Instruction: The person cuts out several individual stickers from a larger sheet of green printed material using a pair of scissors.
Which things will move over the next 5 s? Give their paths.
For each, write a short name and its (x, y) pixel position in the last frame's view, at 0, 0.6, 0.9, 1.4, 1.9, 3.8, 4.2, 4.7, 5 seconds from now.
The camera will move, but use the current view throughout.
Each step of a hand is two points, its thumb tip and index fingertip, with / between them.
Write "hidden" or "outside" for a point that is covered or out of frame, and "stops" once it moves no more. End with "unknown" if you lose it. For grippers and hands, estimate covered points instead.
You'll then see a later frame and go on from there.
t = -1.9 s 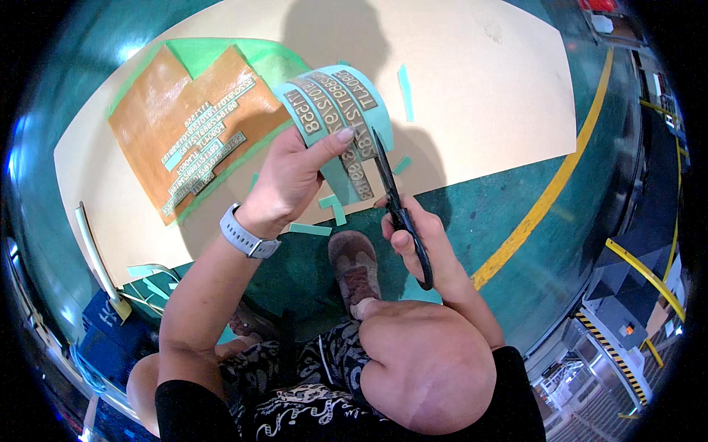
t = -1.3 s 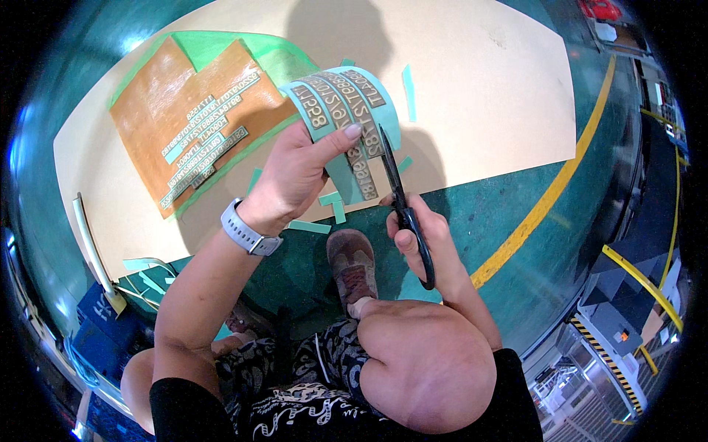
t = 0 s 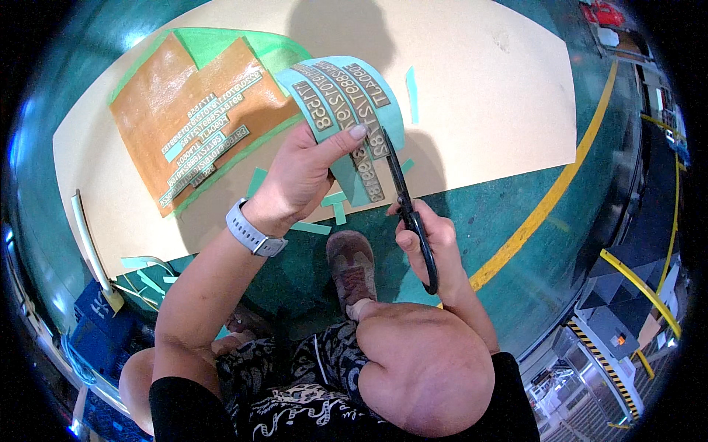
green sheet with raised lettering: (350, 114) (350, 115) (349, 115) (361, 117) (360, 118) (361, 124) (342, 120) (345, 159) (348, 165)
black scissors: (406, 208) (408, 208) (407, 208) (420, 221) (417, 219) (412, 218) (435, 237) (433, 249) (432, 251)
left hand: (358, 126)/(371, 114) (357, 125)/(372, 113) (358, 127)/(370, 113) (374, 116)/(380, 104) (375, 118)/(381, 104) (374, 123)/(379, 106) (353, 119)/(362, 104) (356, 179)/(369, 154) (364, 187)/(374, 162)
right hand: (385, 236)/(396, 210) (387, 235)/(399, 213) (388, 234)/(400, 215) (403, 254)/(415, 221) (402, 250)/(410, 223) (389, 244)/(406, 219) (439, 278)/(427, 241) (441, 312)/(426, 244) (437, 312)/(428, 248)

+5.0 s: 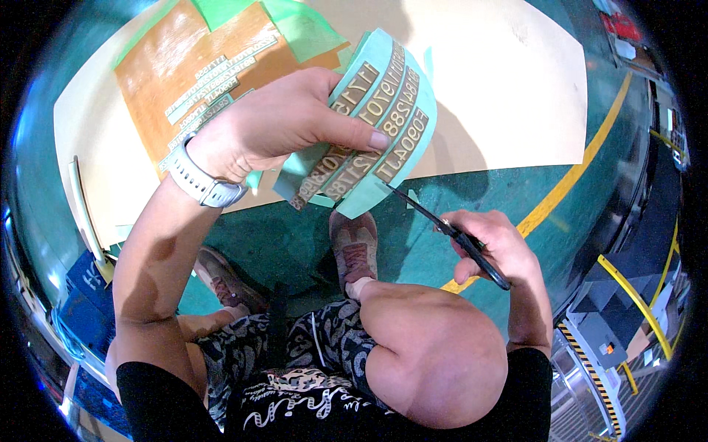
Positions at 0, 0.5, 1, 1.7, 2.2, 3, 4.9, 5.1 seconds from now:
green sheet with raised lettering: (370, 124) (375, 130) (375, 132) (368, 140) (369, 139) (373, 144) (330, 87) (337, 79)
black scissors: (446, 228) (448, 229) (447, 228) (450, 222) (455, 223) (453, 226) (400, 167) (402, 169)
left hand: (387, 146)/(395, 125) (394, 152)/(401, 128) (395, 150)/(402, 127) (396, 140)/(405, 122) (395, 144)/(403, 125) (397, 148)/(405, 137) (341, 89)/(347, 68) (355, 95)/(364, 79)
right hand: (448, 292)/(441, 224) (455, 296)/(443, 224) (451, 292)/(442, 221) (451, 275)/(443, 225) (450, 268)/(451, 227) (448, 272)/(447, 227) (391, 218)/(383, 158) (401, 211)/(384, 159)

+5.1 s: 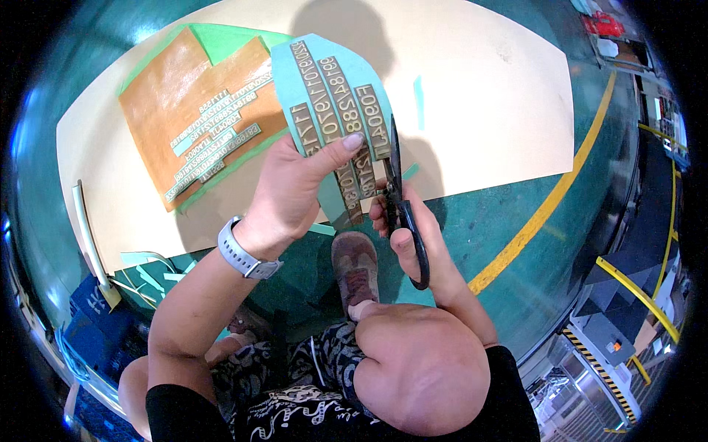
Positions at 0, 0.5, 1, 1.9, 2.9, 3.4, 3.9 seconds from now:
green sheet with raised lettering: (337, 122) (337, 120) (340, 123) (342, 122) (350, 123) stops
black scissors: (397, 199) (401, 198) (404, 198) (410, 199) (414, 202) (420, 207) (420, 207)
left hand: (354, 136)/(360, 120) (357, 138)/(366, 125) (361, 138)/(372, 124) (366, 144)/(372, 116) (348, 120)/(360, 103) (369, 126)/(370, 95) (371, 123)/(379, 103)
right hand: (398, 238)/(380, 189) (406, 235)/(383, 188) (411, 230)/(387, 189) (408, 229)/(392, 197) (385, 232)/(401, 202) (397, 241)/(407, 208) (398, 237)/(407, 206)

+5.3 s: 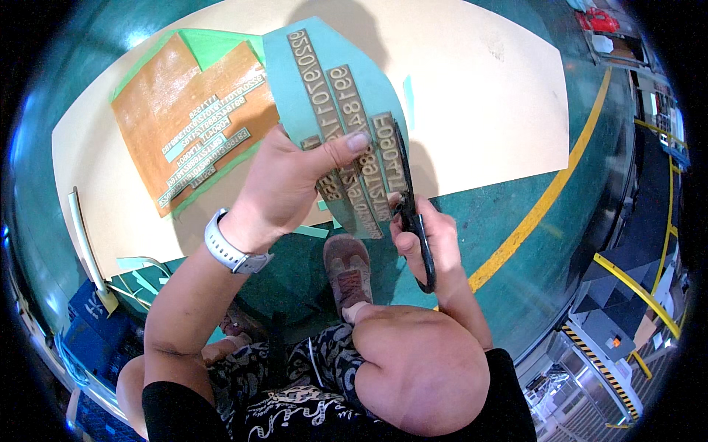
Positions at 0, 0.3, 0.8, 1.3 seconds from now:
left hand: (361, 136)/(370, 117) (362, 139)/(369, 117) (363, 139)/(372, 120) (370, 148)/(378, 128)

